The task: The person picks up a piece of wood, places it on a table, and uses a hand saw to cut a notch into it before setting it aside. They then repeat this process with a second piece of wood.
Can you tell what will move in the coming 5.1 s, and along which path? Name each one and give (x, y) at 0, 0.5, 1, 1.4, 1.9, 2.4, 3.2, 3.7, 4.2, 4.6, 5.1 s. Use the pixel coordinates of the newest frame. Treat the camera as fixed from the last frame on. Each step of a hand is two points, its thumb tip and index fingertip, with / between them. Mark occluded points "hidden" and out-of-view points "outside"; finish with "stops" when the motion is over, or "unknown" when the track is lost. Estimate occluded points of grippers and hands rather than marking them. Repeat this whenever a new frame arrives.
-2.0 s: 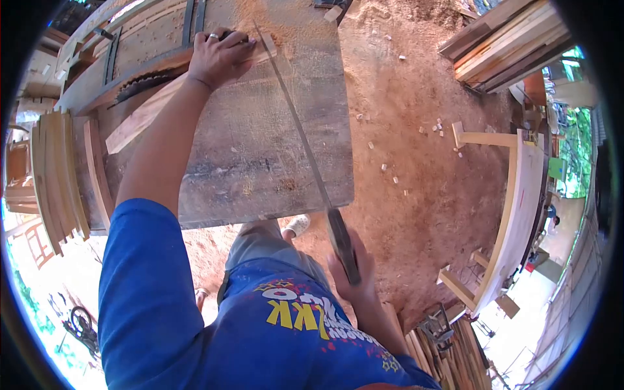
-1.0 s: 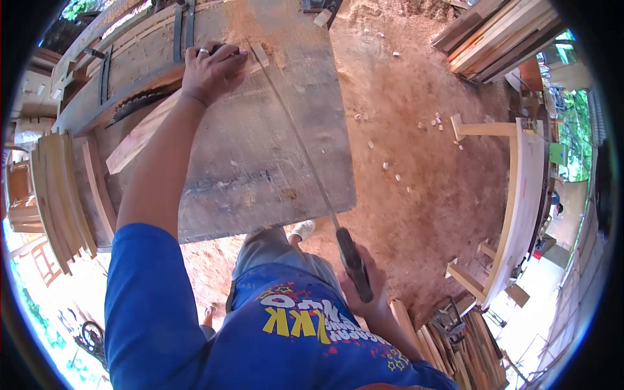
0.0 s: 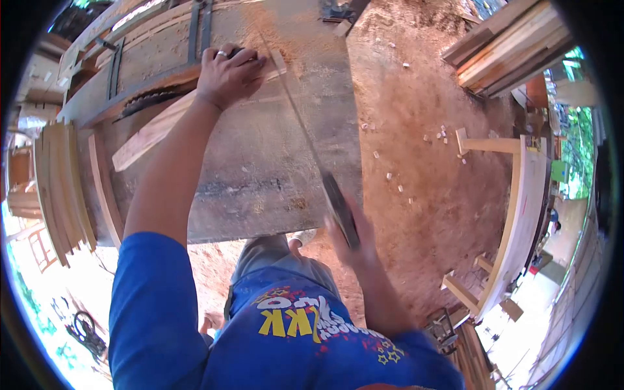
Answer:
hand saw: (314, 156) (321, 175) (325, 175) (337, 201) (315, 142) (294, 90) (287, 72) (331, 189) (316, 143) (326, 159) (300, 88)
light wooden plank: (180, 111) (178, 115) (178, 115) (182, 114) (179, 113) (181, 109) (181, 108) (182, 106) (179, 109) (196, 117) (195, 109)
right hand: (329, 220)/(337, 192) (331, 240)/(340, 212) (345, 235)/(355, 209) (354, 284)/(367, 254) (322, 202)/(337, 170) (301, 138)/(311, 116) (291, 120)/(302, 98) (348, 270)/(360, 239) (321, 203)/(336, 170) (331, 223)/(345, 189) (298, 148)/(313, 118)

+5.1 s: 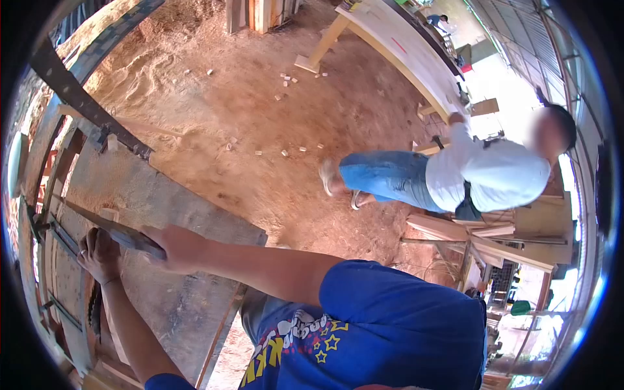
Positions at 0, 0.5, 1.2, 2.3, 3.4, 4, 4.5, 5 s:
hand saw: (117, 232) (204, 257) (121, 233) (121, 233) (206, 253) (116, 236) (138, 238) (130, 233)
right hand: (153, 261)/(144, 232) (262, 288)/(243, 259) (156, 256)/(144, 228) (155, 259)/(148, 229) (271, 287)/(255, 260) (144, 263)/(136, 237) (177, 263)/(165, 237) (163, 253)/(153, 232)

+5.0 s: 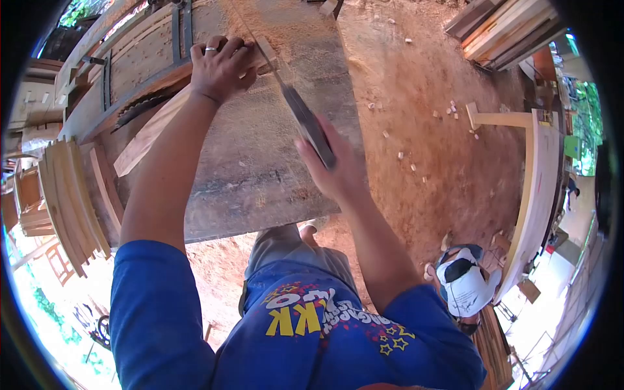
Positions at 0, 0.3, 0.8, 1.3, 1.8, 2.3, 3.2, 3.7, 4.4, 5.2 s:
hand saw: (286, 90) (306, 133) (273, 70) (323, 161) (331, 182) (296, 109) (333, 183) (319, 125) (315, 155) (325, 130)
right hand: (300, 141)/(308, 114) (319, 195)/(331, 162) (284, 123)/(295, 99) (336, 225)/(348, 194) (351, 253)/(361, 225) (306, 168)/(322, 136) (355, 257)/(366, 228) (358, 193)/(349, 197) (343, 224)/(351, 193) (393, 195)/(378, 214)

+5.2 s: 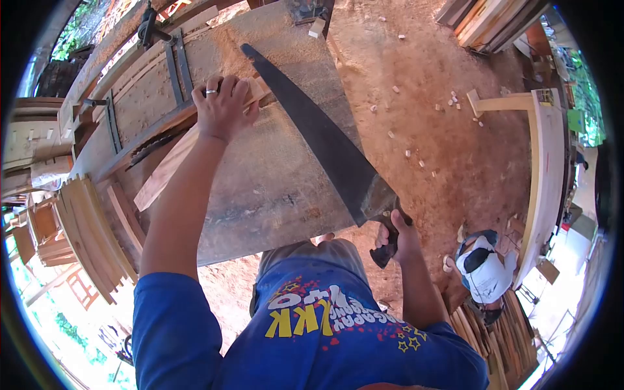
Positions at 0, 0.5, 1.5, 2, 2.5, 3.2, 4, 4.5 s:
hand saw: (330, 151) (320, 134) (307, 122) (383, 191) (424, 230) (383, 215) (318, 203) (316, 188)
light wooden plank: (187, 144) (187, 144) (187, 144) (182, 163) (207, 179) (205, 180) (188, 143) (179, 153)
left hand: (252, 102)/(245, 84) (251, 102)/(245, 85) (252, 102)/(245, 83) (253, 120)/(252, 97) (217, 189)/(205, 164) (179, 190)/(184, 193) (196, 150)/(187, 127) (242, 106)/(244, 79)
right hand: (398, 206)/(386, 225) (388, 184)/(383, 193) (358, 166)/(356, 174) (402, 258)/(394, 264) (420, 276)/(414, 277) (390, 279)/(391, 279) (349, 281)/(365, 250) (348, 267)/(359, 239)

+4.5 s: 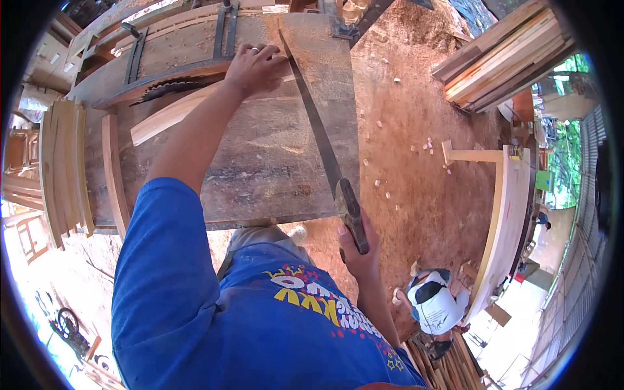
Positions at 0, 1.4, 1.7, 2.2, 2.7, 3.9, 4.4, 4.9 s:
hand saw: (326, 153) (321, 121) (330, 166) (326, 141) (309, 80) (317, 118) (329, 182) (303, 72)
right hand: (341, 228)/(352, 207) (327, 168)/(336, 145) (348, 234)/(357, 208) (332, 191)/(341, 168) (307, 116)/(315, 102) (320, 161)/(331, 140) (344, 257)/(355, 230) (302, 107)/(312, 90)

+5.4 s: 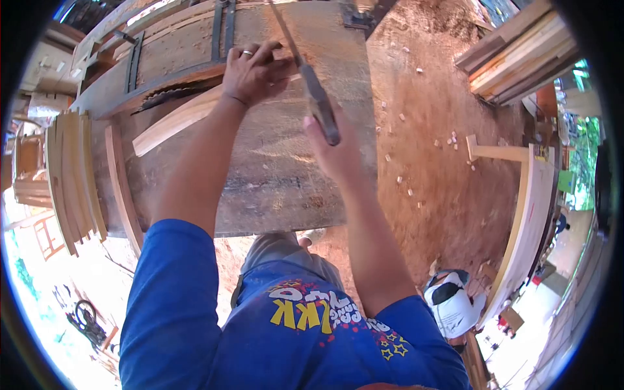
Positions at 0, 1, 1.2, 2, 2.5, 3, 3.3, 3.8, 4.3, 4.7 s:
hand saw: (305, 71) (328, 144) (309, 75) (314, 90) (329, 157) (341, 200) (317, 101) (343, 199) (330, 141) (333, 155)
right hand: (308, 122)/(321, 100) (334, 202)/(347, 177) (309, 120)/(323, 101) (317, 142)/(328, 118) (335, 213)/(346, 186) (354, 285)/(365, 261) (321, 146)/(333, 123) (355, 286)/(368, 260) (330, 194)/(345, 166) (340, 205)/(352, 181)

